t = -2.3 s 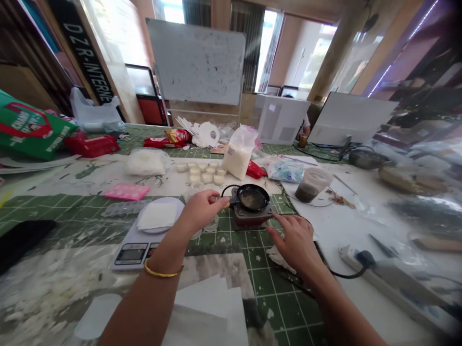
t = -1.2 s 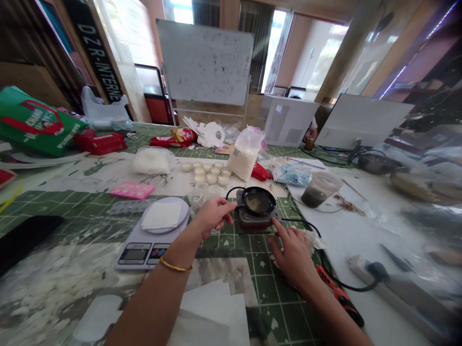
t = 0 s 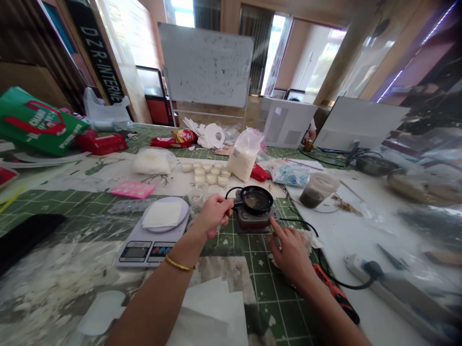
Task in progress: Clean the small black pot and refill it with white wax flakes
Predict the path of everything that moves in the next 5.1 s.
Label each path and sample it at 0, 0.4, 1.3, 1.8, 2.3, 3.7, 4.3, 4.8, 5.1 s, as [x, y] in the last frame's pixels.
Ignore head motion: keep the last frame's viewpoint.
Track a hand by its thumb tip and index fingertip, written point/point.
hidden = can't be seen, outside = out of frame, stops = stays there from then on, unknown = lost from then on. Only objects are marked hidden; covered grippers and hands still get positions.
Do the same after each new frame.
small black pot with wooden handle: [256, 200] [236, 185] [197, 207] [199, 212] [200, 210] [216, 215] stops
left hand: [235, 199]/[227, 204] [215, 187]/[209, 191] [169, 222]/[161, 229] [173, 227]/[168, 233] [177, 227]/[171, 232] [189, 245]/[186, 240] stops
right hand: [271, 237]/[271, 219] [269, 236]/[270, 218] [274, 233]/[283, 213] [272, 234]/[278, 215] [270, 236]/[275, 216] [269, 240]/[273, 219] stops

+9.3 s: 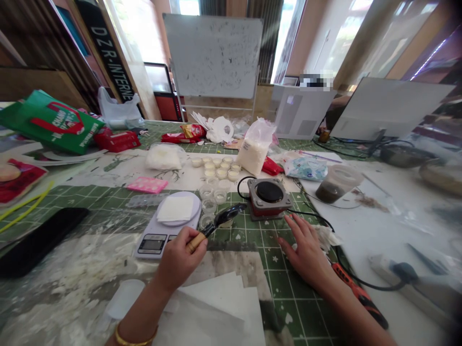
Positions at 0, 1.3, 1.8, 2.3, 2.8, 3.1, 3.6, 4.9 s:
small black pot with wooden handle: [230, 213] [227, 215] [222, 211] [167, 193] [121, 202] [121, 204] [116, 206] [142, 198]
small clear cup: [226, 223] [226, 223] [226, 223] [226, 223] [219, 215] [211, 191] hidden [196, 166]
small clear cup: hidden [207, 224] [207, 224] [207, 224] [207, 224] [207, 224] [207, 224] [216, 222]
left hand: [204, 240]/[198, 239] [204, 241]/[201, 242] [201, 235]/[198, 245] [185, 225]/[183, 239] [164, 225]/[168, 245] [161, 227]/[167, 246] [156, 223]/[163, 243] [180, 226]/[183, 242]
right hand: [283, 238]/[285, 217] [280, 239]/[282, 220] [282, 238]/[286, 218] [230, 233]/[229, 209] [224, 222]/[218, 200] [211, 198]/[209, 176] [188, 171]/[190, 156] [215, 225]/[214, 202]

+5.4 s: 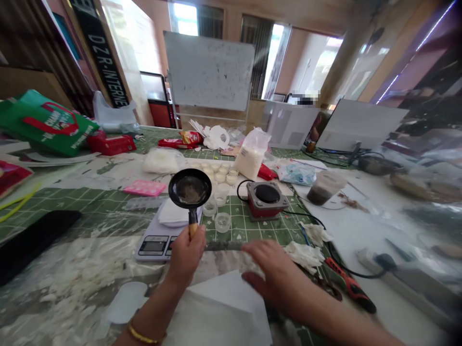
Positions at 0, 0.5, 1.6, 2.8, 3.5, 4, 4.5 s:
small black pot with wooden handle: [190, 189] [202, 184] [211, 200] [236, 226] [234, 223] [231, 224] [220, 211]
crumpled white tissue: [303, 255] [303, 255] [302, 251] [237, 207] [239, 201] [231, 202] [222, 220]
left hand: [206, 225]/[199, 238] [206, 223]/[204, 226] [209, 264]/[198, 277] [246, 281]/[229, 288] [242, 280]/[225, 286] [242, 284]/[223, 289] [239, 279]/[219, 287]
right hand: [248, 274]/[241, 251] [242, 297]/[240, 296] [300, 248]/[293, 236] [242, 218]/[236, 209] [244, 210]/[238, 201] [236, 206]/[227, 197] [231, 239]/[220, 222]

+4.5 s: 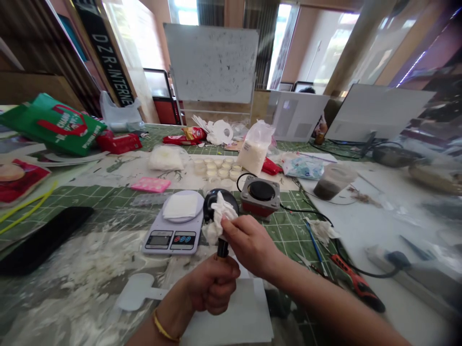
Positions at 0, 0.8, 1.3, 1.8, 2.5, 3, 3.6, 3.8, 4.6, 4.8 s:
small black pot with wooden handle: [219, 208] [226, 213] [229, 207] [239, 225] [227, 216] [219, 214] [227, 214] [222, 215] [217, 197] [194, 192]
crumpled white tissue: [219, 216] [244, 238] [213, 222] [223, 210] [210, 219] [236, 213] [223, 192] [240, 213] [243, 251] [265, 255]
left hand: [237, 273]/[218, 281] [237, 274]/[219, 282] [243, 276]/[218, 284] [249, 289]/[224, 292] [244, 287]/[222, 289] [240, 284]/[220, 287] [244, 289]/[221, 290] [242, 292]/[221, 290] [233, 269]/[213, 280] [200, 246]/[183, 264]
right hand: [229, 235]/[218, 218] [257, 226]/[248, 226] [228, 222]/[222, 216] [235, 211]/[227, 204] [221, 224]/[212, 214] [238, 220]/[235, 209] [232, 194]/[225, 191] [242, 216]/[235, 218] [257, 249]/[247, 247] [278, 258]/[269, 250]

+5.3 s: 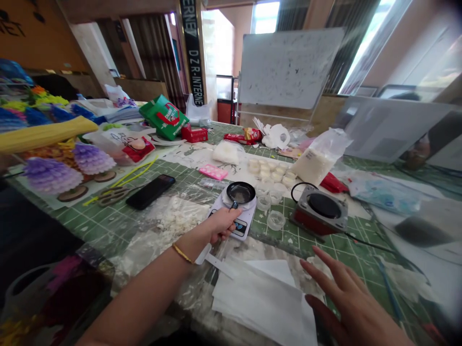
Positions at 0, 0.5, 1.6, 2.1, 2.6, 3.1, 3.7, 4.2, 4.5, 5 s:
translucent white plastic scoop: [206, 255] [206, 255] [191, 231] [181, 227] [202, 199] [244, 187] [247, 183] [197, 223] [198, 238] [198, 238]
scoopful of white wax flakes: hidden hidden [190, 219] [181, 222] [200, 197] [241, 186] [238, 194] stops
left hand: [246, 208]/[235, 220] [178, 185]/[173, 197] [191, 210]/[185, 216] [193, 207]/[188, 216] [218, 183]/[213, 189] [250, 170]/[246, 180] [237, 166]/[236, 180] [206, 157]/[205, 165] [199, 159]/[198, 164] [216, 199]/[225, 200]
right hand: [312, 298]/[301, 265] [224, 272]/[223, 267] [205, 236]/[198, 234] [196, 237]/[193, 226] [222, 210]/[218, 203] [257, 197]/[253, 191] [261, 205]/[256, 191] [224, 232]/[225, 237] [230, 231]/[229, 239] [226, 208]/[225, 215]

